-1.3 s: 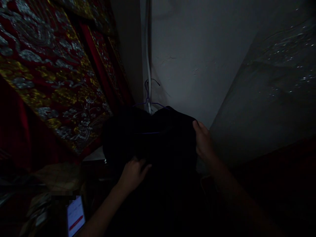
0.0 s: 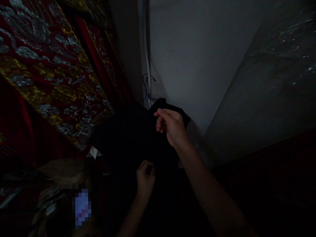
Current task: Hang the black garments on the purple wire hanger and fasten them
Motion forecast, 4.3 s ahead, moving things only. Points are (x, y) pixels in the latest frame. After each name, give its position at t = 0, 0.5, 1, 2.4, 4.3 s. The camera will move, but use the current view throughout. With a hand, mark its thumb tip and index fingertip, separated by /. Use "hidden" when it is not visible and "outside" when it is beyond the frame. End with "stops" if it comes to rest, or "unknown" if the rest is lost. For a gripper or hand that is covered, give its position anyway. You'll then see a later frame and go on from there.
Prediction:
black short-sleeved garment: (146, 165) (148, 165) (143, 170) (147, 178) (154, 162)
left hand: (156, 166)/(155, 168) (147, 119)/(147, 121) (108, 147)/(110, 154) (123, 155)/(123, 156) (120, 114)/(122, 115)
right hand: (157, 107)/(155, 115) (151, 121)/(152, 129) (151, 160)/(152, 172) (163, 122)/(166, 127) (198, 104)/(184, 110)

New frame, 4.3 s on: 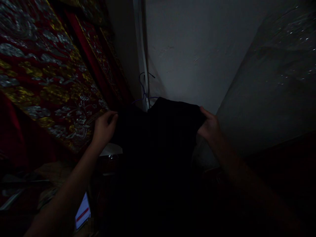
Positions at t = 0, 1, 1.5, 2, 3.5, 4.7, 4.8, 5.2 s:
black short-sleeved garment: (153, 165) (127, 181) (145, 164) (142, 163) (149, 164) (147, 168) (149, 168) (155, 189)
purple wire hanger: (146, 103) (148, 123) (145, 104) stops
right hand: (198, 103)/(184, 109) (171, 137)/(171, 120) (169, 131)/(173, 109) (150, 158)/(151, 164) (154, 116)/(154, 123) (155, 163)/(156, 173) (162, 160)/(161, 169) (155, 166)/(152, 155)

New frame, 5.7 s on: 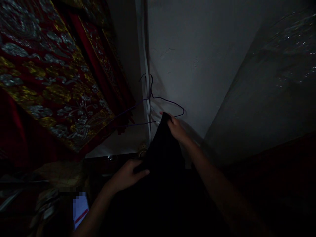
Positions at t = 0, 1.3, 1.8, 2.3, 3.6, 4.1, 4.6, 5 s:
black short-sleeved garment: (158, 181) (162, 169) (160, 165) (172, 171) (154, 168) (150, 168) (147, 169) (147, 167)
purple wire hanger: (149, 108) (152, 107) (152, 106) (156, 101) (149, 106) stops
left hand: (150, 172)/(150, 173) (127, 111)/(127, 109) (128, 115)/(128, 112) (135, 110)/(140, 107) (152, 154)/(158, 140) (153, 165)/(153, 167) (148, 175)/(136, 165) (152, 178)/(149, 170)

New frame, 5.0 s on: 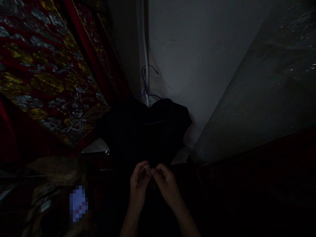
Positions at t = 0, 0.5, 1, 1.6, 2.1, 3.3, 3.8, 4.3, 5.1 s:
black short-sleeved garment: (145, 161) (145, 162) (145, 162) (148, 163) (147, 164) (142, 164) (138, 167) (150, 184) (147, 175)
left hand: (150, 171)/(147, 165) (151, 172)/(148, 167) (151, 169)/(151, 166) (143, 122)/(144, 113) (140, 115)/(142, 114) (142, 115)/(142, 114) (90, 130)/(89, 134) (147, 139)/(146, 140) (128, 150)/(126, 154)
right hand: (152, 168)/(154, 176) (151, 170)/(155, 175) (148, 149)/(151, 154) (149, 111)/(152, 117) (146, 121)/(149, 123) (142, 116)/(146, 120) (145, 141)/(149, 144) (161, 158)/(163, 151) (167, 115)/(164, 116)

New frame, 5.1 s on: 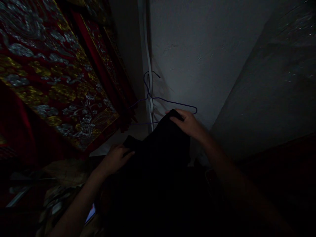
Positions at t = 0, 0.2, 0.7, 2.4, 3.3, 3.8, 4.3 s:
black short-sleeved garment: (153, 178) (149, 178) (160, 180) (163, 165) (133, 188) (150, 165) (146, 166)
purple wire hanger: (151, 107) (151, 107) (161, 107) (151, 102) (152, 130) (152, 104) (153, 105)
left hand: (134, 153)/(132, 157) (125, 145)/(123, 149) (131, 140)/(123, 143) (124, 113)/(125, 115) (153, 128)/(158, 117) (136, 150)/(134, 147) unknown
right hand: (171, 117)/(169, 118) (169, 121)/(167, 123) (182, 119)/(185, 124) (211, 98)/(201, 107) (168, 142)/(168, 125) (178, 128)/(180, 102) (154, 159)/(158, 167)

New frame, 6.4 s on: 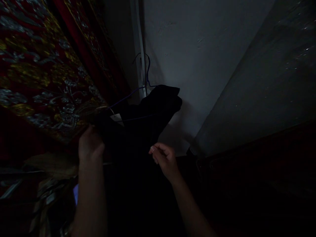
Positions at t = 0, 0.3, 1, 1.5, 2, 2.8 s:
black short-sleeved garment: (138, 165) (149, 177) (162, 181) (148, 174) (151, 172) (145, 172)
left hand: (98, 123)/(99, 125) (135, 139)/(134, 143) (156, 154)/(156, 158) (122, 141)/(120, 145) (118, 133)/(108, 140) (108, 115)/(103, 119)
right hand: (152, 146)/(150, 155) (162, 149)/(162, 155) (173, 120)/(164, 119) (166, 115)/(167, 119) (178, 115)/(180, 120) (170, 121)/(169, 123)

